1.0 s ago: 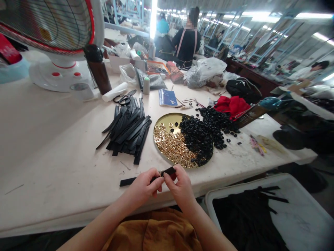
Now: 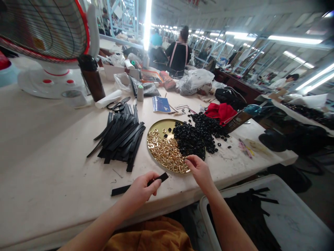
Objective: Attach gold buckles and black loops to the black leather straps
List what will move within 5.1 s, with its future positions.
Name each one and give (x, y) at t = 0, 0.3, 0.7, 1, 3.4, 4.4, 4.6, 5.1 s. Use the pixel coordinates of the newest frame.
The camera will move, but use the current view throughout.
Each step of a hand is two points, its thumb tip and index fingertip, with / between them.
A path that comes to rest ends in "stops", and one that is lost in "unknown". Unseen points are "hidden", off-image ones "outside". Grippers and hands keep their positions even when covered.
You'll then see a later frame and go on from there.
black leather strap: (158, 180) (156, 173) (153, 173) (151, 173) (154, 187) (152, 184) stops
small black loop: (185, 160) (168, 167) (163, 170) (162, 170) hidden hidden hidden hidden
left hand: (163, 180)/(161, 186) (161, 173)/(160, 178) (158, 173)/(159, 177) (156, 174)/(156, 180) (155, 192)/(157, 188) (160, 193)/(156, 200) (159, 193)/(156, 202) (153, 189)/(152, 196)
right hand: (186, 161)/(185, 161) (171, 165)/(171, 163) (168, 167)/(166, 170) (165, 168)/(165, 169) (162, 183)/(165, 180) (162, 182)/(165, 180) (163, 184)/(163, 185) (159, 182)/(157, 181)

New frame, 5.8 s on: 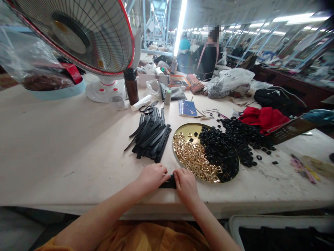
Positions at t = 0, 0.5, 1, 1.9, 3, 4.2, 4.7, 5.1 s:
black leather strap: (168, 183) (161, 184) (153, 184) stops
black leather strap: hidden (154, 139) (170, 154) (175, 195) (192, 173) (185, 174) (182, 169) (178, 169)
gold buckle: hidden (181, 178) (188, 182) stops
gold buckle: hidden hidden hidden hidden hidden (201, 167) (191, 171) (186, 174)
small black loop: hidden hidden hidden (217, 153) (200, 169) hidden hidden hidden
left hand: (169, 173)/(164, 174) (159, 148)/(156, 146) (175, 157)/(173, 154) (189, 177)/(194, 176) (191, 176)/(192, 184) (185, 176)/(183, 184) (190, 173)/(187, 174) (185, 172)/(184, 175)
right hand: (176, 173)/(174, 176) (180, 177)/(177, 172) (183, 178)/(191, 159) (216, 152)/(215, 152) (203, 168)/(201, 165) (203, 165)/(204, 166) (192, 170)/(191, 173) (183, 184)/(184, 185)

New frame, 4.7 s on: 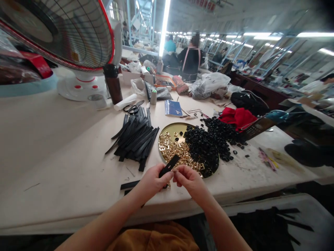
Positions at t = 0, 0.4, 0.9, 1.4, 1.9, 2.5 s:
black leather strap: (165, 170) (162, 171) (164, 171) (168, 178) (167, 180) (169, 182)
gold buckle: (174, 172) (169, 176) (173, 171) (166, 177) (165, 181) (165, 181)
left hand: (173, 174)/(171, 175) (168, 173)/(167, 177) (166, 174)/(164, 184) (167, 182)/(166, 188) (169, 180)/(167, 190) (171, 188)/(167, 193)
right hand: (175, 171)/(174, 173) (166, 186)/(167, 187) (176, 174)/(175, 168) (167, 182)/(167, 181) (171, 177)/(171, 184) (169, 185)/(171, 187)

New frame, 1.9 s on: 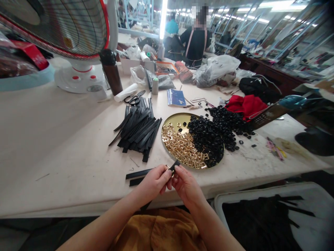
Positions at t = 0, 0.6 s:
left hand: (173, 170)/(171, 180) (175, 177)/(171, 182)
right hand: (175, 167)/(175, 173) (173, 174)/(175, 177)

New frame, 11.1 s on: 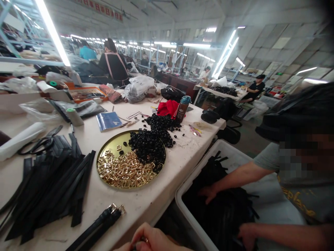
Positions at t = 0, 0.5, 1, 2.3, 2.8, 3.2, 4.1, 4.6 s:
bunch of black straps with buckles: (97, 229) (97, 229) (97, 229) outside hidden hidden hidden hidden
black leather strap: hidden hidden hidden hidden (21, 216) (42, 227) (102, 247) (100, 250)
small black loop: hidden hidden hidden hidden hidden hidden (150, 163) (140, 167)
right hand: outside/(132, 244) (137, 244)/(132, 236) (128, 234)/(123, 233) (115, 214)/(110, 208) (113, 216)/(108, 212) (109, 222)/(106, 202) (150, 163)/(151, 163) (139, 171)/(140, 167)

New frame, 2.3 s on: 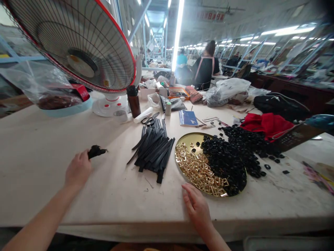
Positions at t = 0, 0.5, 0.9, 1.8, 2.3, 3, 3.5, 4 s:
bunch of black straps with buckles: (93, 153) (91, 161) stops
black leather strap: hidden (144, 154) (165, 170) (183, 212) (182, 214) (193, 190) (190, 196) (193, 199)
small black loop: hidden hidden hidden (224, 173) (220, 172) (206, 189) (206, 194) (204, 196)
left hand: (93, 159)/(93, 153) (148, 157)/(144, 157) (168, 177)/(165, 176) (194, 201)/(197, 195) (193, 200)/(198, 195) (191, 194)/(193, 186) (189, 199)/(191, 193) (193, 201)/(191, 209)
right hand: (186, 194)/(182, 186) (184, 195)/(180, 187) (187, 198)/(189, 182) (226, 174)/(226, 175) (219, 175)/(219, 172) (210, 189)/(207, 182) (209, 194)/(205, 187) (207, 196)/(203, 190)

